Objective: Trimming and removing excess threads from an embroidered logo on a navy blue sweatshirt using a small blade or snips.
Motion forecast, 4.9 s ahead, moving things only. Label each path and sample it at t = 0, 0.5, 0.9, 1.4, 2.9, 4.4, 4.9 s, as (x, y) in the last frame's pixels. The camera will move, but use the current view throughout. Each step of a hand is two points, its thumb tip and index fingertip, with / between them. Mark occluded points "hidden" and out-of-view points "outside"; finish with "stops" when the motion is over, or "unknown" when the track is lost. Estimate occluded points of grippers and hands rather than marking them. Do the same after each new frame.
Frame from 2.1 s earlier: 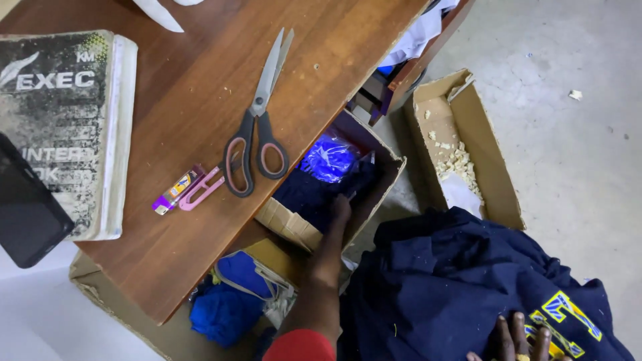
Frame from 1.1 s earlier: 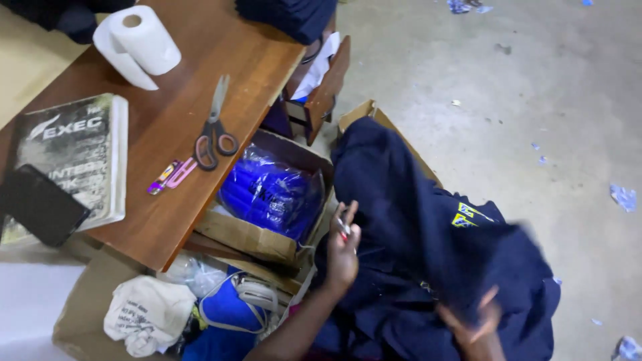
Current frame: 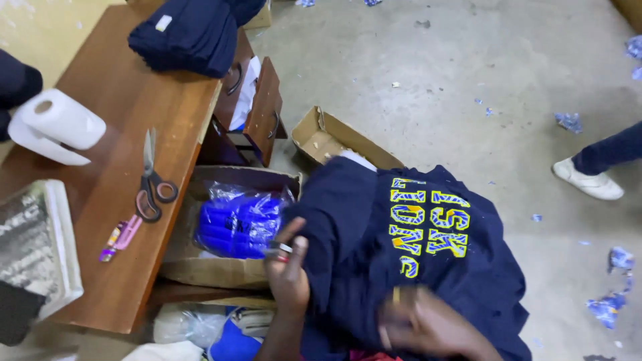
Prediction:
navy sweatshirt with ISK LIONS logo: (336, 236) (316, 224) (352, 235) (360, 221) (325, 242) (411, 278) (414, 278)
small red-handled thread snips: (280, 252) (272, 237) (396, 269) (439, 214) (254, 252) (325, 244) (346, 241)
left hand: (302, 244)/(299, 225) (294, 225)/(291, 209) (386, 263)/(401, 240) (422, 212)/(430, 206) (284, 223)/(281, 212) (351, 254)/(354, 242) (355, 269)/(360, 272)
right hand: (382, 327)/(392, 308) (397, 324)/(403, 322) (449, 246)/(439, 246) (449, 290)/(435, 289) (403, 291)/(413, 252) (525, 291)/(479, 264) (469, 316)/(473, 265)

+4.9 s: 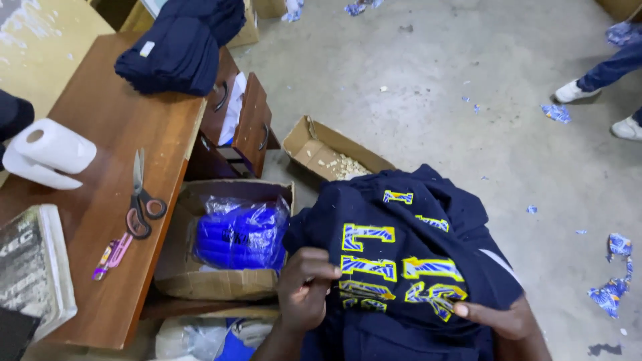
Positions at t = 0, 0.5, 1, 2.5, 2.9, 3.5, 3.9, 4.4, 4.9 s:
navy sweatshirt with ISK LIONS logo: (396, 276) (388, 260) (389, 256) (390, 257) (390, 255) (390, 255) (384, 249) stops
small red-handled thread snips: (331, 244) (351, 240) (380, 252) (385, 253) (385, 252) (383, 251) (383, 254) (387, 258) (394, 260)
left hand: (335, 270)/(339, 273) (343, 252)/(347, 226) (381, 261)/(382, 238) (379, 260)/(387, 245) (379, 259)/(386, 243) (381, 262)/(385, 242) (382, 263)/(384, 244) (384, 267)/(389, 250) (387, 270)/(394, 255)
right hand: (455, 310)/(458, 259) (425, 285)/(415, 262) (437, 271)/(414, 262) (440, 274)/(416, 268) (438, 273)/(415, 267) (440, 274)/(417, 267) (437, 268)/(417, 263) (441, 262)/(414, 257) (443, 267)/(426, 260)

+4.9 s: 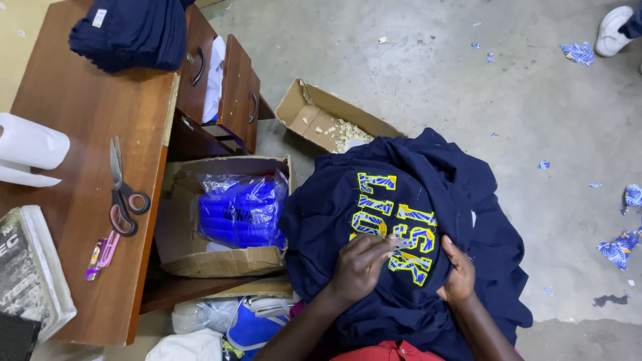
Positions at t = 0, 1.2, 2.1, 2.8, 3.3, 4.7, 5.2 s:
small red-handled thread snips: (394, 244) (395, 238) (405, 246) (420, 246) (407, 232) (424, 288) (389, 259)
left hand: (387, 254)/(394, 238) (393, 251)/(397, 232) (401, 257)/(407, 239) (412, 257)/(421, 239) (407, 241)/(417, 220) (412, 289)/(423, 276) (384, 268)/(388, 250)
right hand: (447, 244)/(429, 238) (442, 248)/(435, 227) (444, 252)/(437, 235) (446, 241)/(454, 220) (461, 216)/(444, 209) (445, 242)/(433, 238) (455, 234)/(434, 232)

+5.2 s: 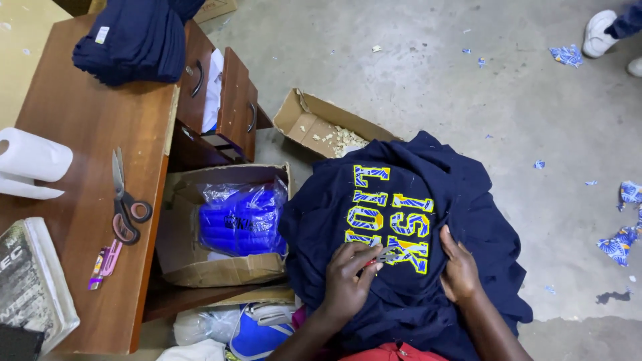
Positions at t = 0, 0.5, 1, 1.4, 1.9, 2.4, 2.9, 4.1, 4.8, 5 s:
small red-handled thread snips: (383, 258) (388, 262) (388, 260) (389, 262) (384, 260) (388, 257) (387, 260) (397, 263) (406, 269) (405, 270)
left hand: (379, 267)/(382, 249) (384, 271)/(388, 252) (383, 269)/(385, 253) (378, 268)/(386, 257) (380, 267)/(383, 251) (382, 265)/(387, 251) (381, 266)/(385, 249) (386, 272)/(390, 254) (398, 278)/(401, 261) (399, 281)/(404, 264)
right hand: (449, 231)/(429, 231) (446, 229)/(415, 231) (440, 227)/(406, 232) (441, 228)/(408, 231) (443, 227)/(411, 229) (442, 228)/(408, 231) (441, 231)/(406, 234) (423, 275)/(415, 262) (441, 256)/(431, 258) (433, 255)/(425, 252)

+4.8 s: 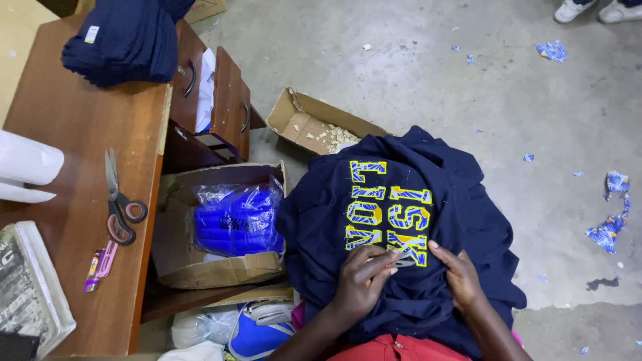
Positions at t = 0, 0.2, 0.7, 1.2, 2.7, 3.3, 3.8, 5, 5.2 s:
navy sweatshirt with ISK LIONS logo: (385, 221) (383, 220) (382, 221) (381, 230) (402, 215) stops
small red-handled thread snips: (400, 261) (400, 261) (400, 257) (402, 309) (370, 259) (366, 258) (366, 258) (369, 254) (371, 254)
left hand: (393, 270)/(396, 253) (394, 272)/(398, 256) (394, 267)/(398, 251) (392, 313)/(404, 300) (368, 269)/(366, 250) stops
right hand: (435, 248)/(426, 250) (427, 247)/(419, 244) (429, 249)/(423, 250) (429, 263)/(411, 271) (428, 256)/(422, 248) (427, 262)/(419, 253) (427, 262)/(419, 251) (425, 257)/(419, 248) (425, 257)/(419, 248)

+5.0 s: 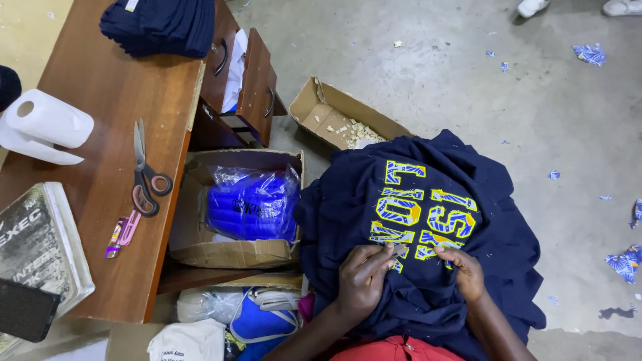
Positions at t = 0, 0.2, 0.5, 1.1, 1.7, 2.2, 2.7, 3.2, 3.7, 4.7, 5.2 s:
navy sweatshirt with ISK LIONS logo: (421, 221) (421, 219) (421, 218) (431, 218) (436, 221) (432, 218) (450, 200) (434, 218) (417, 205) (421, 209) (422, 209)
small red-handled thread snips: (395, 252) (397, 252) (397, 258) (427, 305) (351, 221) (355, 232) (392, 273) (398, 259) (403, 245) stops
left hand: (391, 263)/(393, 246) (390, 263)/(395, 246) (395, 267)/(400, 252) (424, 317)/(437, 298) (357, 236)/(355, 214) (368, 241)/(364, 224) (416, 277)/(409, 266) (359, 253)/(364, 234) (405, 253)/(409, 223) (403, 252)/(411, 240) (401, 250)/(407, 236)
right hand: (442, 263)/(436, 253) (442, 262)/(436, 253) (444, 261)/(437, 250) (499, 197)/(479, 196) (560, 284)/(562, 284) (419, 280)/(378, 291) (447, 275)/(435, 266) (423, 276)/(437, 245) (431, 250)/(430, 238) (435, 273)/(425, 256) (432, 270)/(426, 255)

